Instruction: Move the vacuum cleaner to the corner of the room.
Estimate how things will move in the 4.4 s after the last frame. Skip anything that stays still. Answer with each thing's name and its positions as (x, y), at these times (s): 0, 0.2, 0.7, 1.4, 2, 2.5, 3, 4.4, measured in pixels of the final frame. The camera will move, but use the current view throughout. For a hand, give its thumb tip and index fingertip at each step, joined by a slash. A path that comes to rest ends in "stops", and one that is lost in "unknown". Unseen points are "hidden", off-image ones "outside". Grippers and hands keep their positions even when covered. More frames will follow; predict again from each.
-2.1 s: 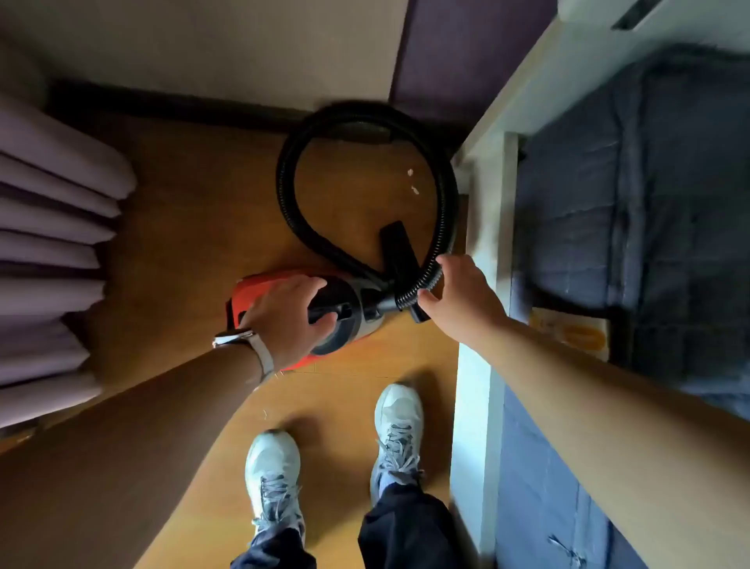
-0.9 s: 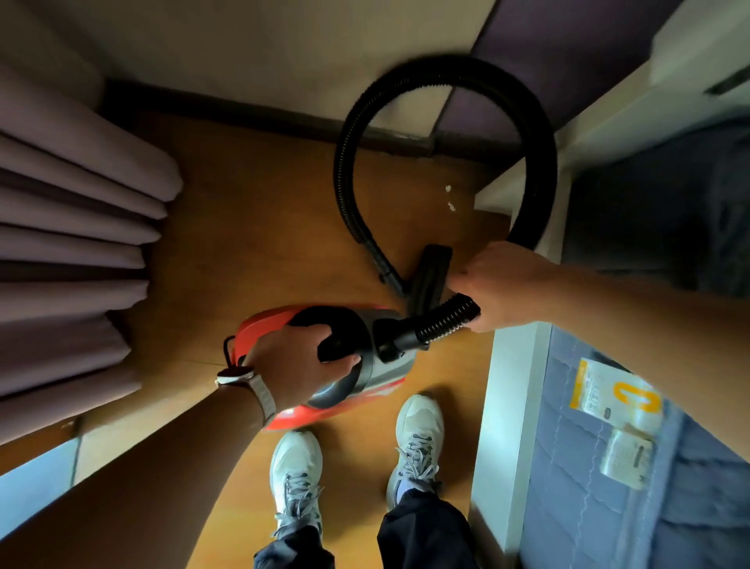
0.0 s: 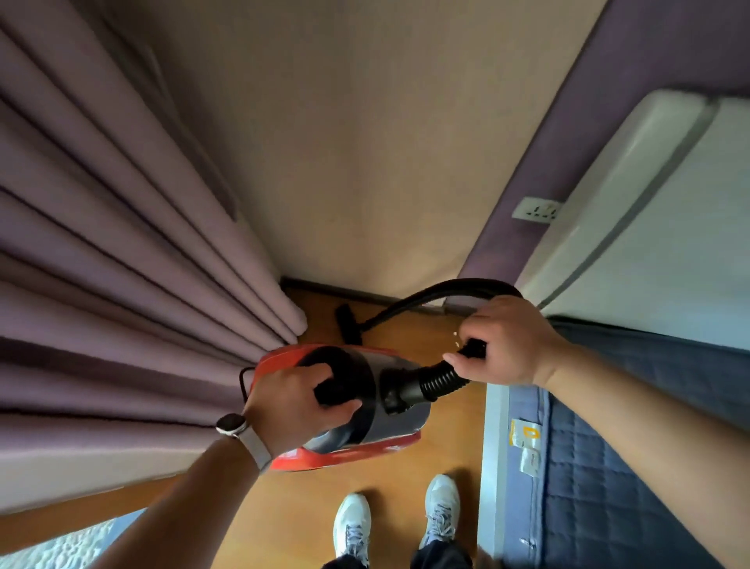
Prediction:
red and gray vacuum cleaner: (342, 405) (334, 426) outside hidden hidden hidden hidden hidden
black vacuum hose with floor nozzle: (349, 328) (405, 343) (558, 488) outside hidden hidden hidden hidden
left hand: (353, 398)/(323, 395) (343, 414)/(309, 398) (286, 549)/(240, 473) unknown
right hand: (446, 349)/(478, 349) (452, 344)/(490, 343) (453, 434)/(477, 374) outside unknown

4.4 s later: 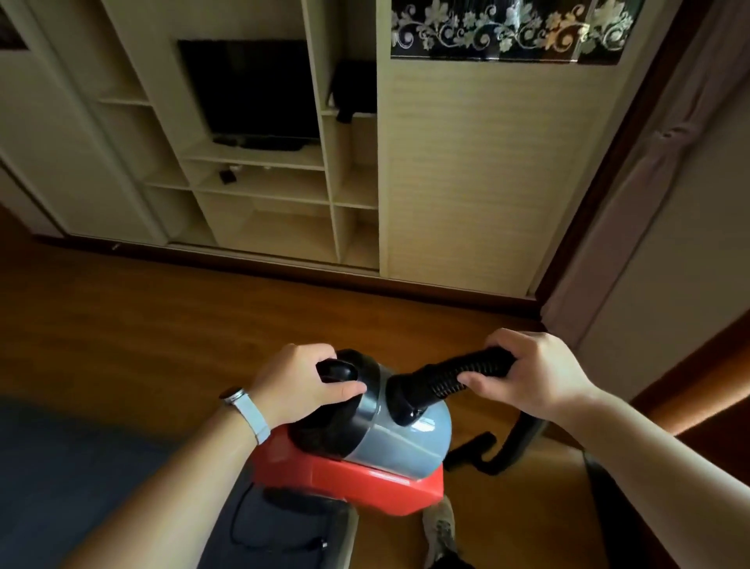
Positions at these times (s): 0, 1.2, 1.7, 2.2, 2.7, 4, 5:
red and gray vacuum cleaner: (352, 436) (227, 192) (154, 173) (75, 157) outside outside outside
black vacuum hose with floor nozzle: (471, 452) (287, 196) (212, 169) (138, 151) (35, 165) outside outside
left hand: (358, 384)/(325, 382) (224, 167)/(212, 180) (143, 141)/(129, 165) (58, 136)/(44, 155) outside outside outside
right hand: (462, 374)/(487, 360) (271, 148)/(287, 153) (193, 138)/(202, 133) (101, 123)/(111, 121) outside/(7, 135) outside outside

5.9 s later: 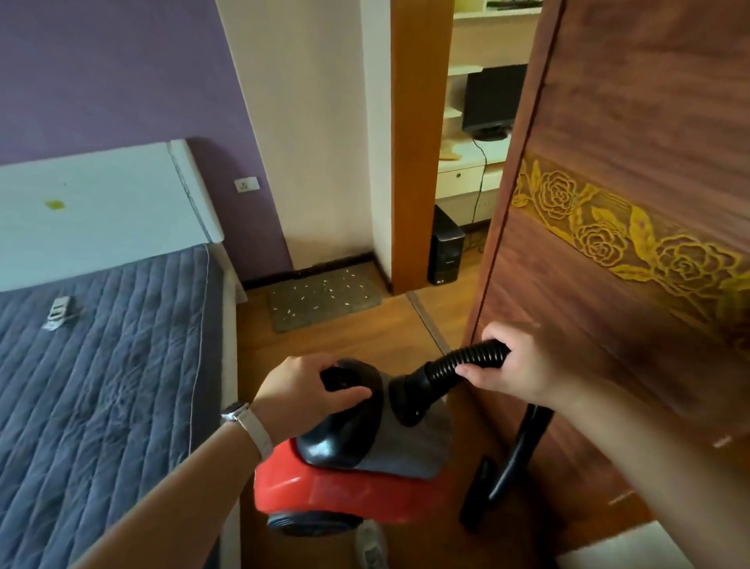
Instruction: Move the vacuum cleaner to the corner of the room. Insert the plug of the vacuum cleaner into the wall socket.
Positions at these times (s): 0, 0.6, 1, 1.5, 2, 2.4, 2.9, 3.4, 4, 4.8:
red and gray vacuum cleaner: (352, 448) (314, 240) (313, 202) (291, 203) (262, 208) (271, 236) (287, 284) (294, 315) (293, 324) (285, 319)
black vacuum hose with floor nozzle: (478, 493) (408, 327) (389, 264) (352, 246) (347, 248) (367, 258) (355, 282) (366, 298) (371, 304) (363, 296)
left hand: (366, 391)/(335, 392) (326, 224)/(305, 226) (317, 194)/(302, 201) (296, 199)/(285, 199) (271, 203)/(259, 207) (280, 231)/(268, 236) (295, 280)/(283, 281) (303, 312)/(294, 314) (304, 319)/(293, 319) (274, 310)/(270, 315)
right hand: (462, 362)/(493, 359) (377, 200)/(398, 202) (353, 175)/(368, 178) (327, 182)/(341, 183) (297, 189)/(311, 191) (308, 222)/(315, 223) (322, 274)/(328, 271) (330, 312)/(335, 310) (333, 325)/(334, 321) (297, 310)/(297, 308)

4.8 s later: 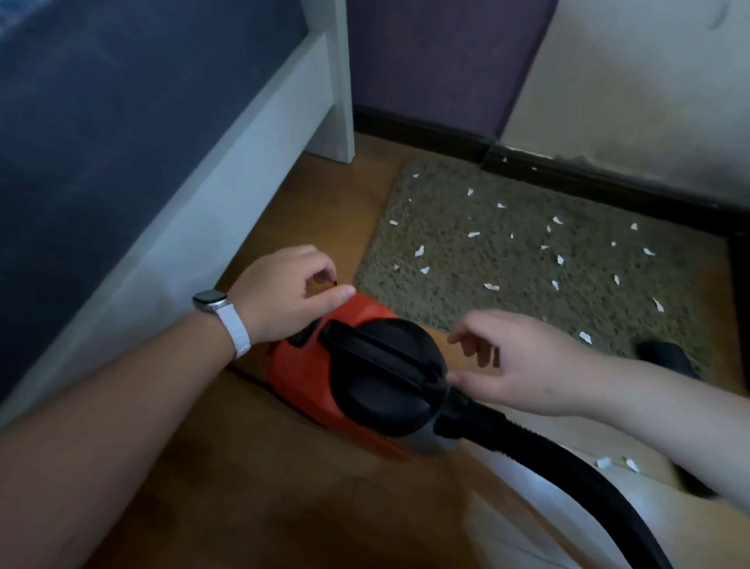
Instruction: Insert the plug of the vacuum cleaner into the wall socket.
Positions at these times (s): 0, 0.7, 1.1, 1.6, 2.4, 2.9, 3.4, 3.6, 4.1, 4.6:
red and gray vacuum cleaner: (366, 375) (346, 364) (380, 366) (436, 389) (421, 361) stops
black power plug with cord: hidden hidden (248, 374) (272, 281) (267, 82) outside outside hidden hidden outside
left hand: (350, 287)/(334, 285) (255, 367)/(253, 355) (250, 369)/(247, 370) (272, 278)/(265, 291) (345, 145)/(340, 138) (423, 45)/(406, 20) outside unknown
right hand: (446, 379)/(449, 347) (332, 348)/(344, 336) (378, 340)/(377, 332) (434, 362)/(444, 352) (418, 291)/(428, 263) (416, 128)/(406, 155) outside unknown

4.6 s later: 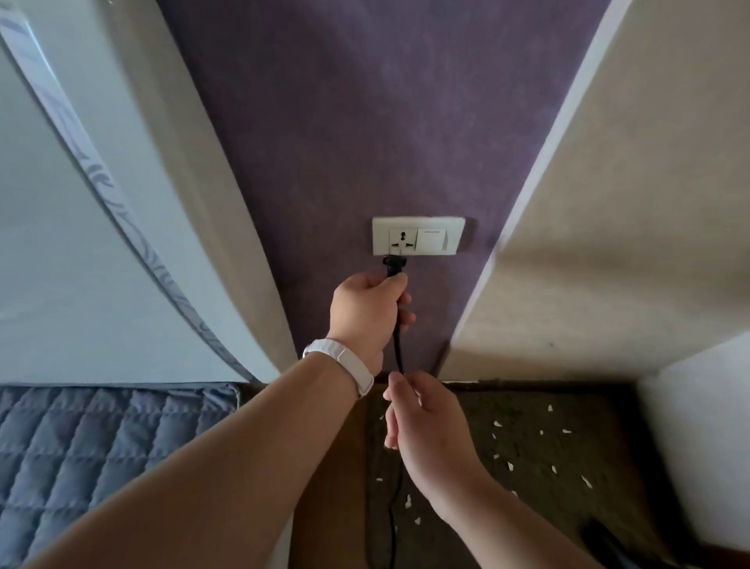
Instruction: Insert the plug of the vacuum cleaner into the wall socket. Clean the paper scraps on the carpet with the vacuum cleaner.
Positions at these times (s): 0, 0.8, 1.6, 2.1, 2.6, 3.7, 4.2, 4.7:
black vacuum hose with floor nozzle: (609, 546) (609, 546) (609, 546) (609, 546) (609, 546) outside outside outside
black power plug with cord: (395, 265) (401, 251) (403, 250) (403, 250) hidden hidden hidden hidden
left hand: (401, 276)/(401, 286) (402, 260)/(400, 273) (407, 340)/(396, 342) outside/(468, 548) outside outside outside outside
right hand: (394, 373)/(386, 410) (396, 342)/(390, 371) (427, 377)/(421, 382) (532, 562)/(529, 542) outside outside outside outside

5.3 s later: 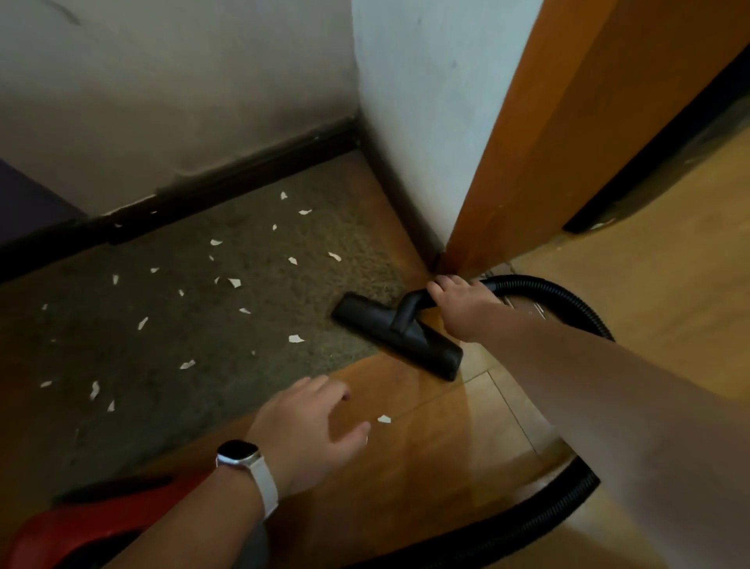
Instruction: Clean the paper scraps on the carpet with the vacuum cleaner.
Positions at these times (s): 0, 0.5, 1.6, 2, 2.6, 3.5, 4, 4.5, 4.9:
red and gray vacuum cleaner: (117, 528) (117, 528) (117, 528) (117, 528) (117, 528) (117, 528) (117, 528) (117, 528) outside
black vacuum hose with floor nozzle: (396, 336) (395, 360) outside outside (82, 470) outside outside (11, 477) (32, 489)
left hand: (374, 416)/(362, 387) (375, 420)/(363, 398) outside outside (79, 520)/(60, 395) outside outside outside outside
right hand: (456, 314)/(430, 277) (443, 348)/(443, 328) (66, 531)/(56, 489) (116, 522)/(116, 498) (145, 478)/(181, 456) (6, 524)/(42, 503) (43, 507)/(88, 484) (62, 492)/(110, 475) (91, 506)/(143, 487)

